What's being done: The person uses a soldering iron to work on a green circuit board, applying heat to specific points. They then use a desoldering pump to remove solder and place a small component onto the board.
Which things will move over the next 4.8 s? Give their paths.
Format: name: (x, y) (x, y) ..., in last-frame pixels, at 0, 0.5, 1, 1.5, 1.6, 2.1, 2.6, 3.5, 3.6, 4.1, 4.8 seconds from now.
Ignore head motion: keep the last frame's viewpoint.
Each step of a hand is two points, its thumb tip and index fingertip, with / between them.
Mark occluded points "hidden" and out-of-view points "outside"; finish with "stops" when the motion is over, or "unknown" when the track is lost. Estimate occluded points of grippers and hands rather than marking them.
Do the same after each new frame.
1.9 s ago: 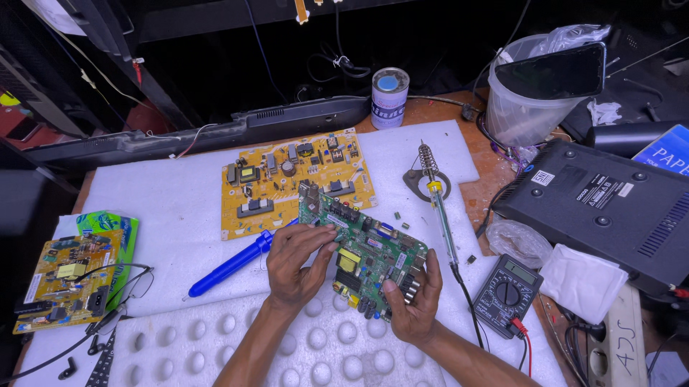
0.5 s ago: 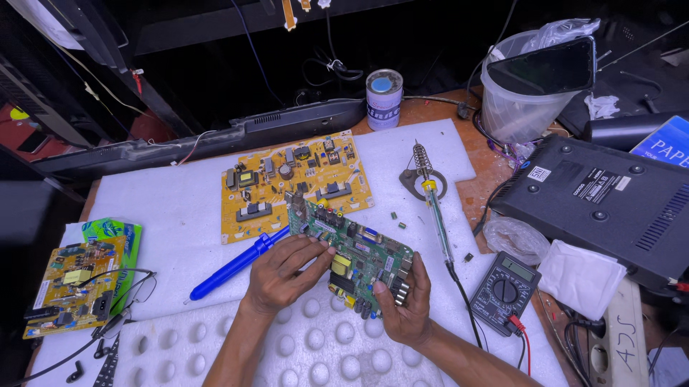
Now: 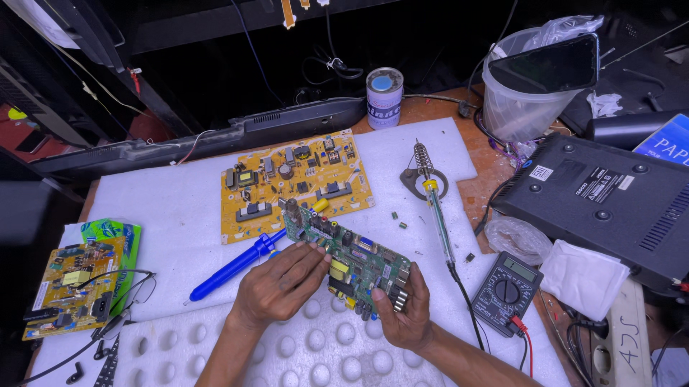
left hand: (318, 270)/(328, 258) (314, 274)/(327, 264) (317, 272)/(327, 263) (319, 271)/(329, 261) (318, 270)/(326, 262) (320, 273)/(330, 264) (319, 267)/(327, 264) (319, 270)/(328, 263) (318, 269)/(328, 263) (324, 255)/(320, 257) (331, 232)/(331, 214)
right hand: (379, 295)/(414, 267) (377, 298)/(409, 271) (377, 299)/(410, 271) (377, 299)/(409, 273) (377, 299)/(410, 272) (377, 300)/(410, 274) (377, 301)/(409, 273) (376, 301)/(409, 276) (377, 302)/(410, 276) (378, 295)/(414, 266) (380, 278)/(417, 235)

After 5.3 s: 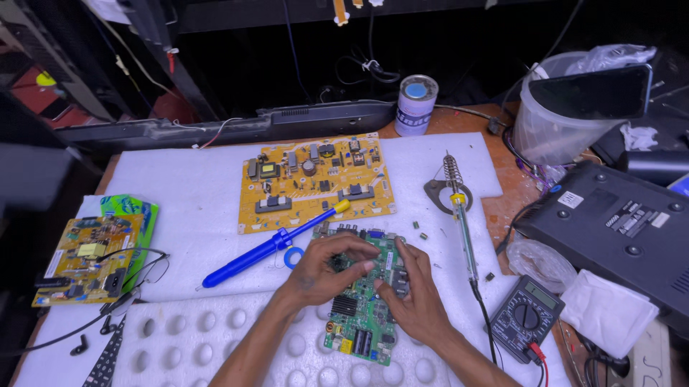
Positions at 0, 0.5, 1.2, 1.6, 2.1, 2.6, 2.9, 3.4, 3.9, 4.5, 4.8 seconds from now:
left hand: (375, 266)/(380, 253) (369, 267)/(372, 251) (378, 276)/(382, 264) (377, 274)/(384, 261) (377, 273)/(385, 265) (385, 276)/(389, 268) (385, 278)/(390, 269) (382, 279)/(386, 272) stops
right hand: (378, 282)/(398, 236) (381, 276)/(388, 256) (385, 281)/(390, 269) (386, 280)/(390, 267) (385, 286)/(389, 269) (398, 279)/(394, 272) (405, 280)/(399, 273) (399, 278)/(400, 271) (396, 286)/(400, 281) stops

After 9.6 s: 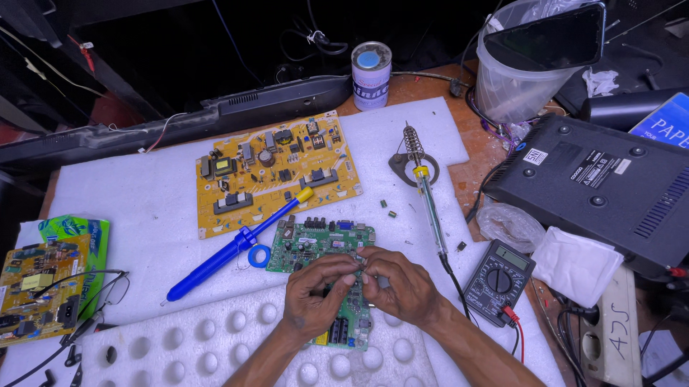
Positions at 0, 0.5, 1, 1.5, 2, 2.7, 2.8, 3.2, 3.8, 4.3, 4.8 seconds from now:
green circuit board: (331, 279) (331, 279) (331, 279) (331, 279) (331, 279) (331, 279) (330, 283) (334, 278) (340, 239) stops
small dark capacitor: (357, 274) (356, 275) (355, 275) (351, 269) (354, 271) (289, 216) (290, 217) (282, 220) (301, 243) (306, 247) (306, 239)
left hand: (352, 278)/(356, 270) (351, 278)/(354, 270) (351, 278)/(352, 273) (346, 273)/(349, 264) (351, 278)/(352, 267) (284, 220)/(286, 209) (285, 221)/(289, 210) (278, 226)/(280, 216) (294, 251)/(295, 241) (301, 259)/(305, 246) (305, 246)/(302, 234)
right hand: (367, 276)/(370, 268) (369, 279)/(373, 272) (362, 280)/(365, 272) (363, 274)/(359, 264) (368, 276)/(364, 266) (358, 258)/(384, 250) (353, 268)/(379, 249) (357, 258)/(370, 242) (385, 239)/(397, 219) (388, 236)/(395, 217) (384, 237)/(388, 222)

